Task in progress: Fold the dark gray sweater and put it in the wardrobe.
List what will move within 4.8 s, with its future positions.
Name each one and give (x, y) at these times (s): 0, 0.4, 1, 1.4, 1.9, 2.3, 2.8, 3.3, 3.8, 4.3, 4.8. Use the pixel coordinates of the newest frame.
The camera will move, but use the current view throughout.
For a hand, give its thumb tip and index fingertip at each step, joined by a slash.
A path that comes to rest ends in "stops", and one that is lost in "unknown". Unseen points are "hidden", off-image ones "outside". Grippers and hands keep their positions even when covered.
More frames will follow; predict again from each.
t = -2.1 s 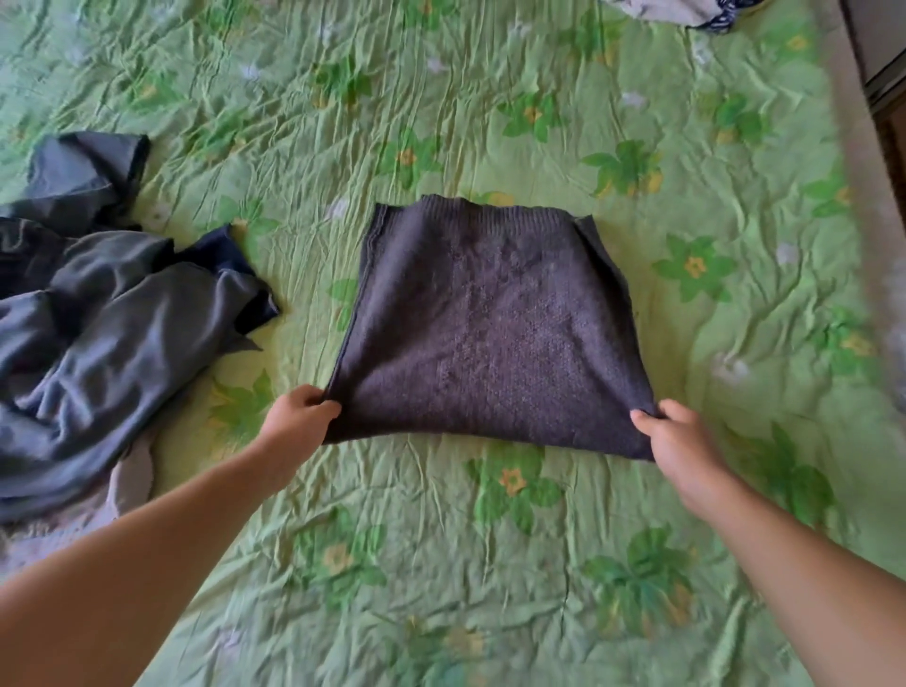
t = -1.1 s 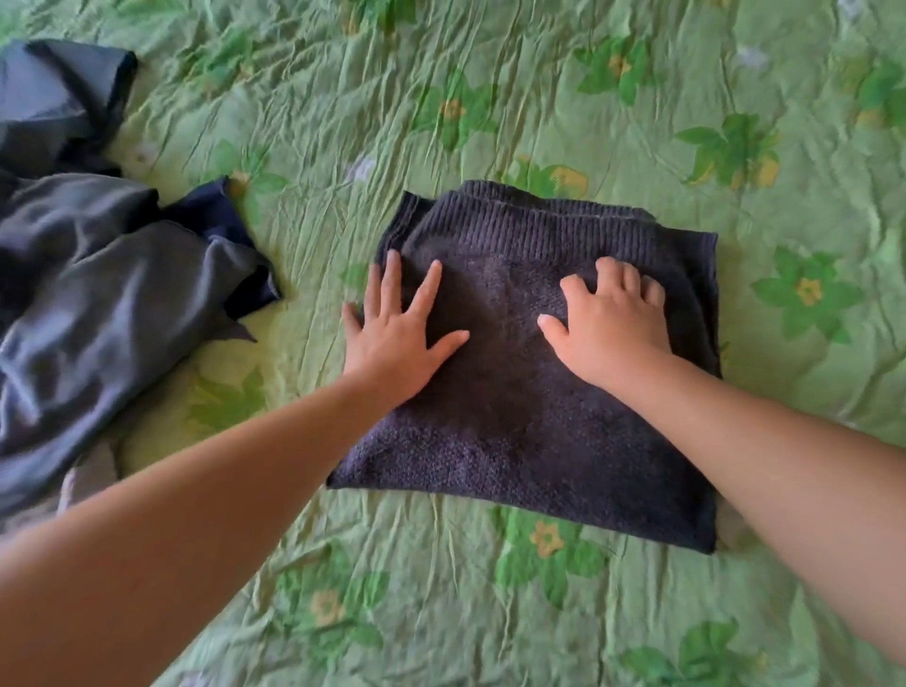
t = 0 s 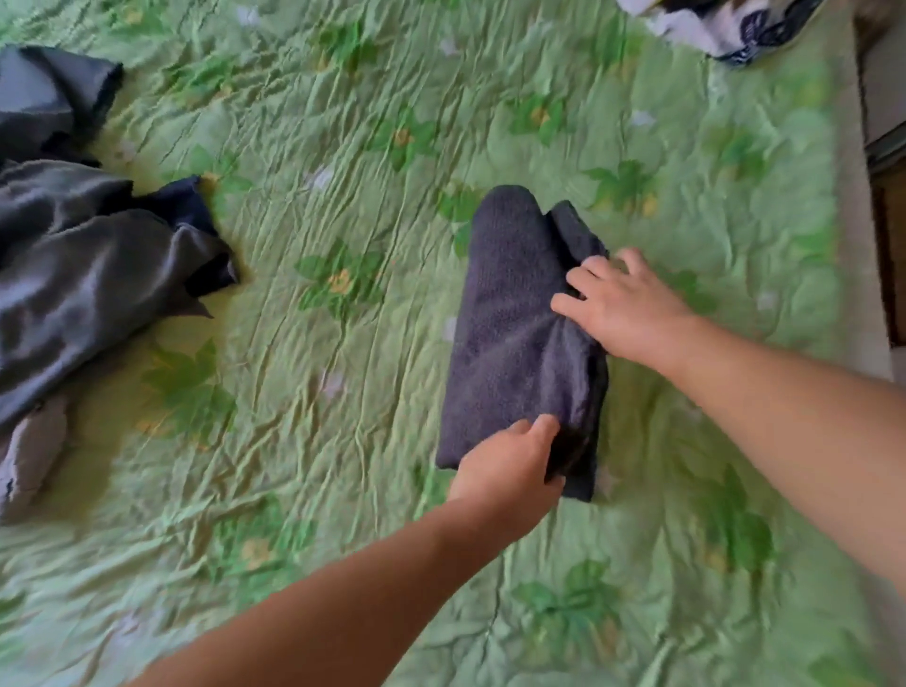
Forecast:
dark gray knit sweater: (521, 340) (533, 351) (482, 410) (440, 399) (439, 408) (442, 417) (479, 516) hidden hidden hidden hidden
left hand: (558, 473)/(546, 438) (493, 431)/(456, 392) (362, 429)/(364, 386) (395, 412)/(394, 344) (390, 422)/(388, 357) (346, 382)/(323, 371) (299, 428)/(288, 380) unknown
right hand: (599, 311)/(565, 297) (553, 335)/(580, 321) (499, 447)/(513, 446) (428, 421)/(454, 433) (478, 385)/(515, 346) (533, 404)/(528, 401) (660, 488)/(672, 445) unknown

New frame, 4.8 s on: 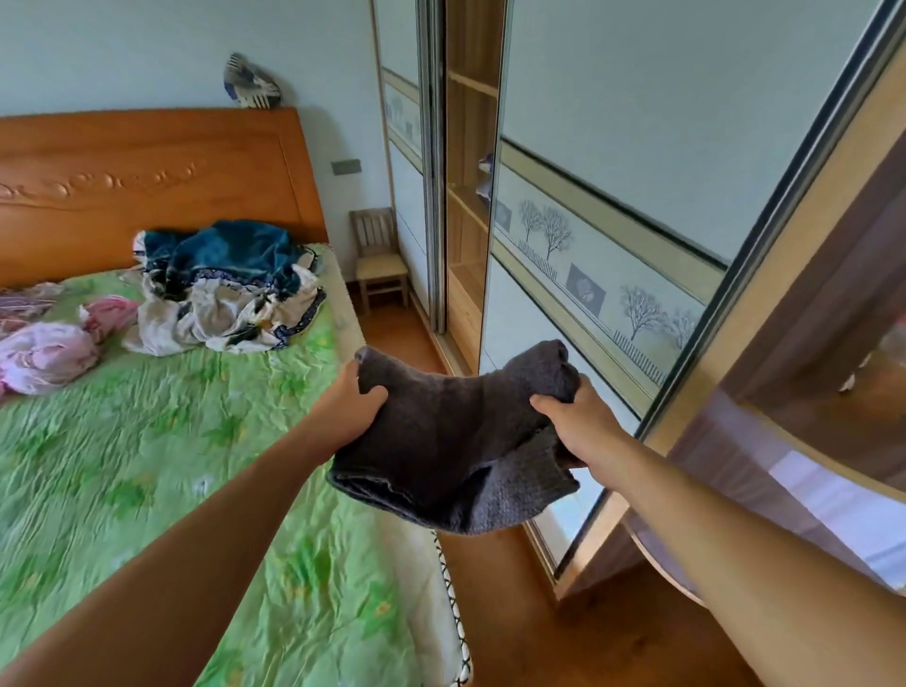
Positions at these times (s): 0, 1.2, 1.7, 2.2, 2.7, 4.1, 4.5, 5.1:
dark gray knit sweater: (456, 442) (401, 236) (405, 179) (428, 105) (471, 82) (581, 96) (568, 89) (569, 84)
left hand: (379, 387)/(362, 367) (359, 193)/(347, 192) (365, 134)/(359, 138) (395, 58)/(392, 61) (441, 26)/(444, 29) (530, 55)/(532, 61) (563, 49)/(565, 63) (548, 35)/(565, 53)
right hand: (534, 393)/(555, 377) (440, 189)/(450, 192) (439, 122)/(453, 128) (453, 44)/(465, 51) (494, 20)/(502, 23) (616, 40)/(630, 41) (557, 29)/(558, 62) (560, 39)/(581, 25)

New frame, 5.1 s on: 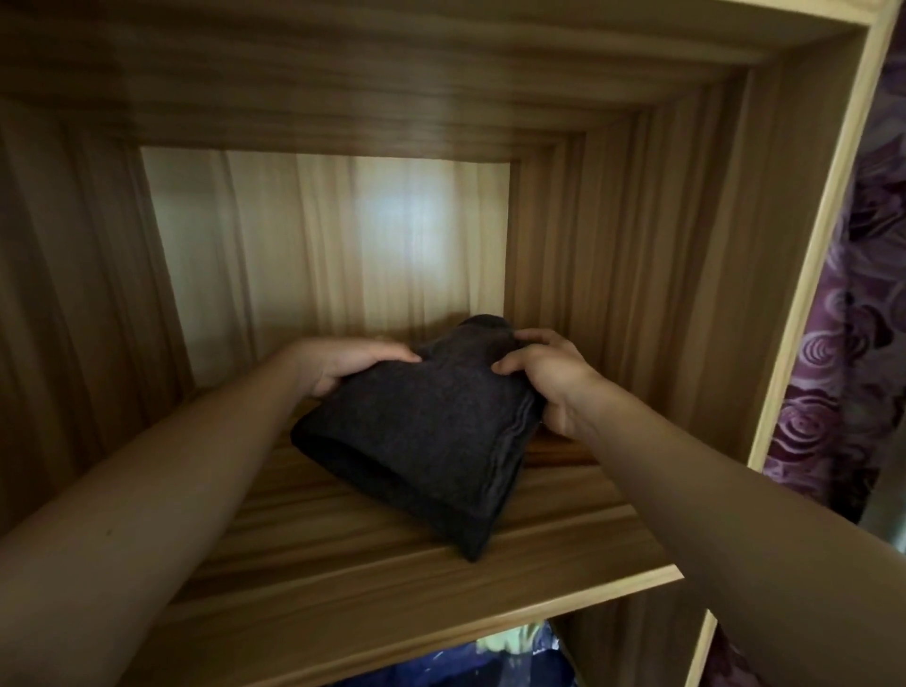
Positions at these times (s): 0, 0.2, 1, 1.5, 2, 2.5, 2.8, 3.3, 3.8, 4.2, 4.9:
dark gray knit sweater: (432, 425) (474, 375) (476, 389) (475, 391) (479, 379) (475, 377) (482, 378) (482, 378) (482, 378) hidden hidden
left hand: (429, 373)/(424, 384) (440, 317)/(442, 289) (468, 344)/(458, 336) (469, 354)/(458, 345) (480, 460)/(454, 358) (452, 502)/(437, 447) (450, 595)/(401, 525) (475, 636)/(449, 565) outside outside outside
right hand: (494, 372)/(505, 336) (517, 304)/(512, 272) (470, 342)/(473, 341) (487, 350)/(487, 340) (540, 464)/(504, 357) (531, 455)/(509, 381) (572, 537)/(549, 477) (616, 636)/(611, 578) outside unknown

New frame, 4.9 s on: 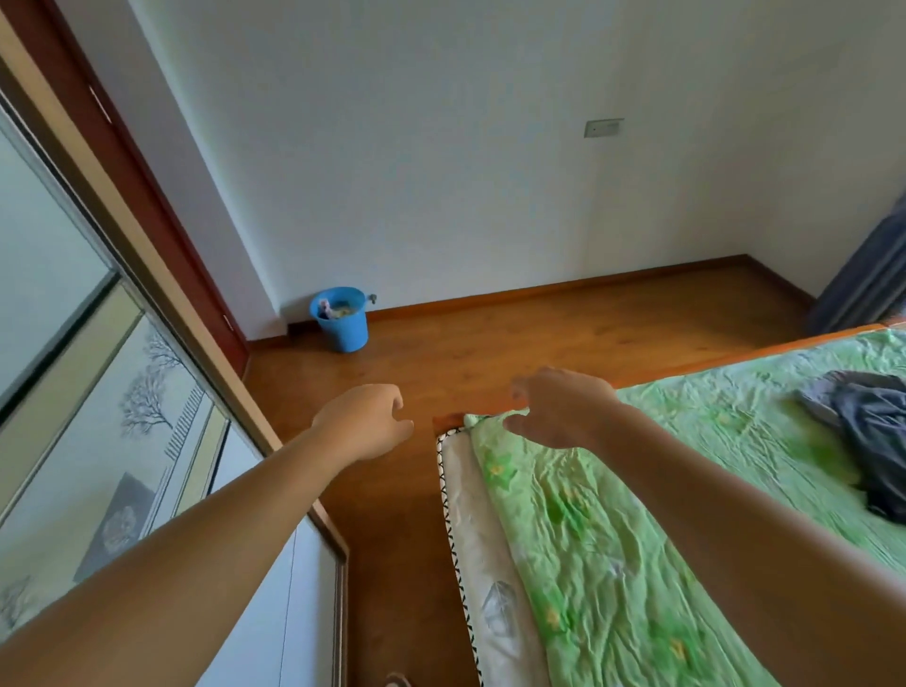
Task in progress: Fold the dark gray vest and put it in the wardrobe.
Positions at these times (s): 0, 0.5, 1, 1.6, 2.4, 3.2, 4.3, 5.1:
left hand: (414, 418)/(402, 400) (447, 310)/(445, 302) (459, 260)/(458, 256) (469, 210)/(474, 208) (550, 196)/(557, 196) (736, 221)/(738, 224) (879, 308)/(883, 311) (904, 409)/outside
right hand: (505, 416)/(504, 394) (512, 313)/(520, 302) (510, 261)/(521, 258) (501, 219)/(514, 221) (568, 211)/(584, 215) (737, 229)/(755, 241) (867, 326)/(879, 344) (890, 428)/(896, 436)

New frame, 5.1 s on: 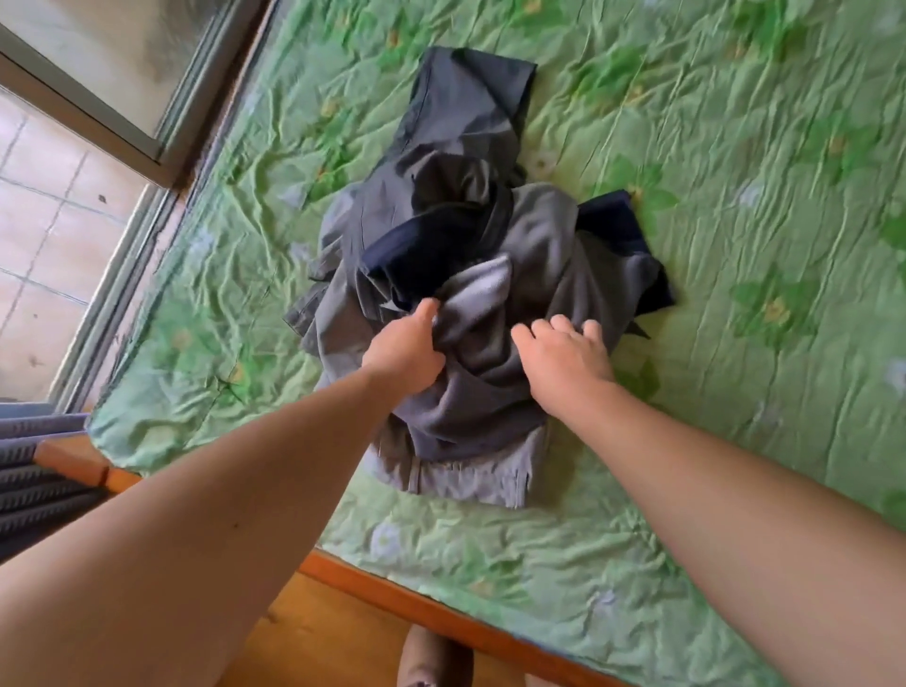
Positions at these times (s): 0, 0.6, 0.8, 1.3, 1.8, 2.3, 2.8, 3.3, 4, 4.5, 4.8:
dark gray sleeveless vest with navy back: (503, 333) (503, 352) (570, 325) hidden hidden hidden hidden hidden outside outside outside
left hand: (436, 354)/(432, 305) (403, 304)/(415, 260) (443, 93)/outside unknown
right hand: (545, 350)/(524, 336) (669, 340)/(660, 333) (833, 378)/(874, 396) unknown

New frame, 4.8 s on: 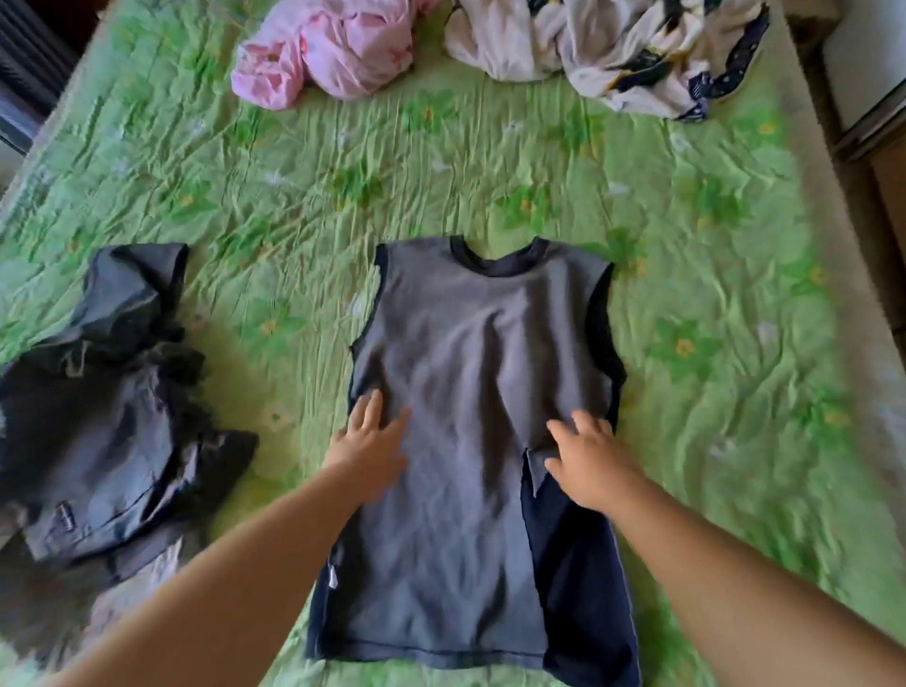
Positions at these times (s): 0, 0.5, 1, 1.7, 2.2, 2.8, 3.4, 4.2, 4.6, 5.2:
dark gray sleeveless vest with navy back: (478, 446) (478, 443) (474, 457) (480, 482) (474, 458) (479, 447) (479, 431) (482, 445) (483, 452) (479, 460)
left hand: (406, 456)/(406, 403) (414, 512)/(400, 450) (338, 625)/(348, 609) (328, 630)/(340, 618) (350, 443)/(354, 433) (356, 359)/(346, 346) (394, 334)/(390, 305) (400, 555)/(391, 503) (352, 637)/(346, 572) (311, 625)/(327, 627)
right hand: (548, 455)/(555, 420) (546, 498)/(563, 451) (616, 662)/(612, 633) (620, 621)/(632, 613) (599, 438)/(608, 450) (613, 382)/(622, 386) (587, 313)/(602, 293) (603, 491)/(624, 499) (634, 586)/(650, 624) (639, 634)/(621, 618)

